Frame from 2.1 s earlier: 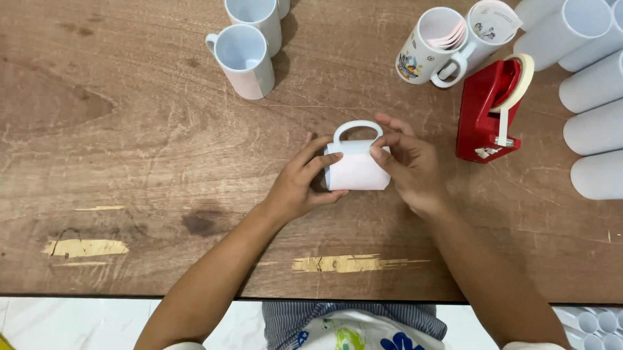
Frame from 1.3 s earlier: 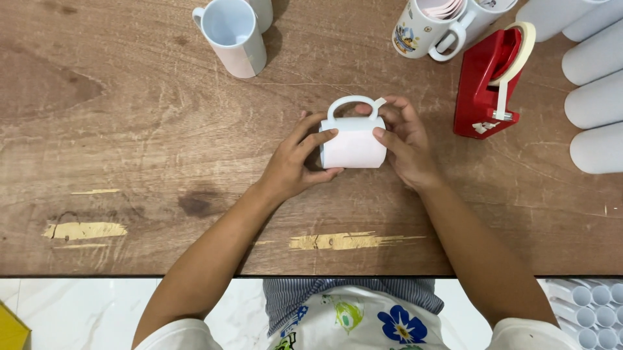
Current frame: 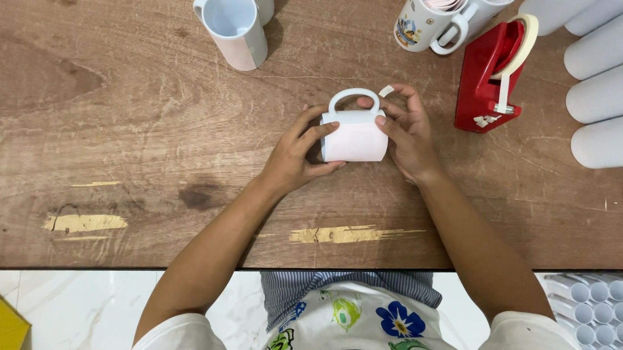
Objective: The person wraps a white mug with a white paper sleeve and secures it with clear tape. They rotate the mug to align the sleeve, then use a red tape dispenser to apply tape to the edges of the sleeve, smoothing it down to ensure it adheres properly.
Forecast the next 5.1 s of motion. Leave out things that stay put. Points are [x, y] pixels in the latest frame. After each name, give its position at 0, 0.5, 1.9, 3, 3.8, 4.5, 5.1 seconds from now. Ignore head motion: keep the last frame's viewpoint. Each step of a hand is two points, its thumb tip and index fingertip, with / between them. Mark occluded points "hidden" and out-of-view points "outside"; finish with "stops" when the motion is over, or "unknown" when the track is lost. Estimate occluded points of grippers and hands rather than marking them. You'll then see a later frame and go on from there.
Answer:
small piece of tape: [386, 91] [385, 93] [386, 92] [371, 115] [351, 123] stops
right hand: [378, 119]/[391, 86] [379, 119]/[390, 88] [377, 121]/[392, 88] [368, 116]/[371, 114] [348, 127]/[351, 122] [351, 125]/[363, 124] [353, 120]/[365, 120]

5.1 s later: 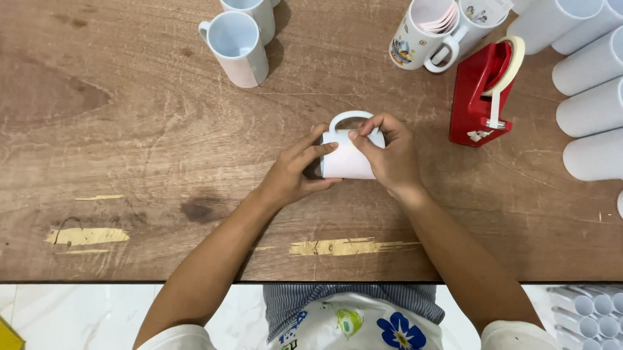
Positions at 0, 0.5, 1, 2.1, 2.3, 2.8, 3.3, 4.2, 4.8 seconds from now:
right hand: [351, 134]/[363, 135] [348, 154]/[356, 128] [351, 148]/[357, 131] [354, 149]/[358, 130] [360, 151]/[359, 129] [357, 148]/[360, 132] [356, 149]/[358, 132] [350, 161]/[355, 144] [459, 123]/[464, 118]

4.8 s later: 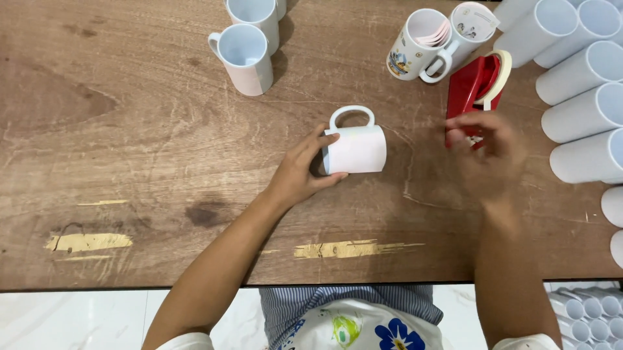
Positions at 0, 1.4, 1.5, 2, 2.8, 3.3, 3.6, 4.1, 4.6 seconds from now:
small piece of tape: hidden [493, 116] [493, 115] [489, 127] [482, 134] [484, 138] [500, 139] [384, 167] [386, 170]
right hand: [455, 127]/[460, 123] [495, 118]/[494, 120] [493, 117]/[493, 119] [490, 127]/[517, 133] [484, 136]/[519, 139] [484, 141]/[515, 137] [500, 137]/[527, 133] [385, 166]/[383, 158] [392, 168]/[389, 170]

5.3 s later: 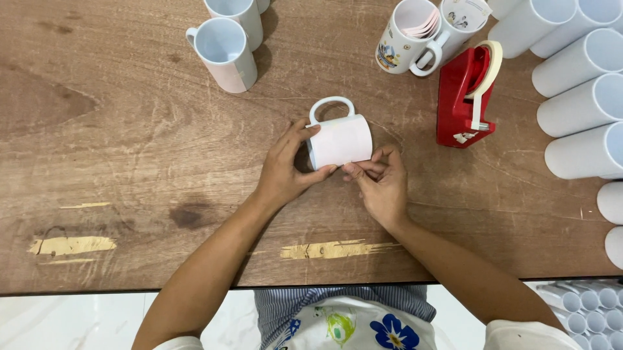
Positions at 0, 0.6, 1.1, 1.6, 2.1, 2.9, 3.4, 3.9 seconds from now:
right hand: [349, 163]/[373, 158] [348, 159]/[374, 155] [345, 167]/[376, 142] [342, 159]/[361, 142] [348, 162]/[363, 143] [343, 161]/[357, 139] stops

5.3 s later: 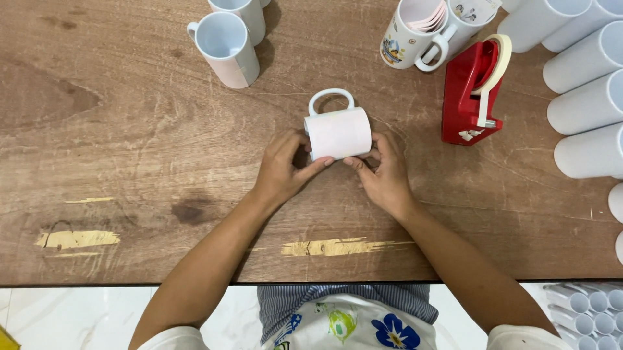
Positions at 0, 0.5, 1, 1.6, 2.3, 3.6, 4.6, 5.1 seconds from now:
white ceramic mug: [338, 132] [340, 141] [346, 156] [338, 159] stops
pinkish-white paper sleeve: [473, 11] [473, 11] [473, 11] [477, 6] hidden [338, 154] stops
left hand: [331, 162]/[308, 151] [339, 176]/[337, 167] [335, 185]/[332, 156] [315, 156]/[327, 141] [316, 147]/[325, 138] [326, 155]/[327, 143] [334, 177]/[318, 140] [334, 179]/[317, 139]
right hand: [349, 156]/[364, 138] [359, 160]/[372, 140] [363, 171]/[379, 144] [490, 3]/[513, 2] outside [349, 169]/[350, 140] [349, 171]/[351, 141] [349, 172]/[351, 135]

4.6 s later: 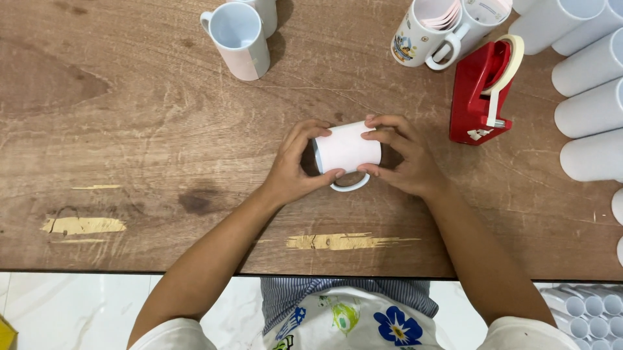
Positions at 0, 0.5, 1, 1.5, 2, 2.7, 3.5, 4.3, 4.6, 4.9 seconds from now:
small piece of tape: hidden hidden hidden hidden hidden hidden [493, 116] [499, 124] [492, 132] [498, 141]
right hand: [359, 165]/[363, 135] [359, 167]/[363, 130] [358, 167]/[363, 129] [358, 166]/[363, 129] [358, 166]/[363, 129] [386, 161]/[392, 124] [500, 108]/[495, 114] [499, 126]/[533, 126] [491, 134]/[528, 136] [513, 149]/[525, 142]

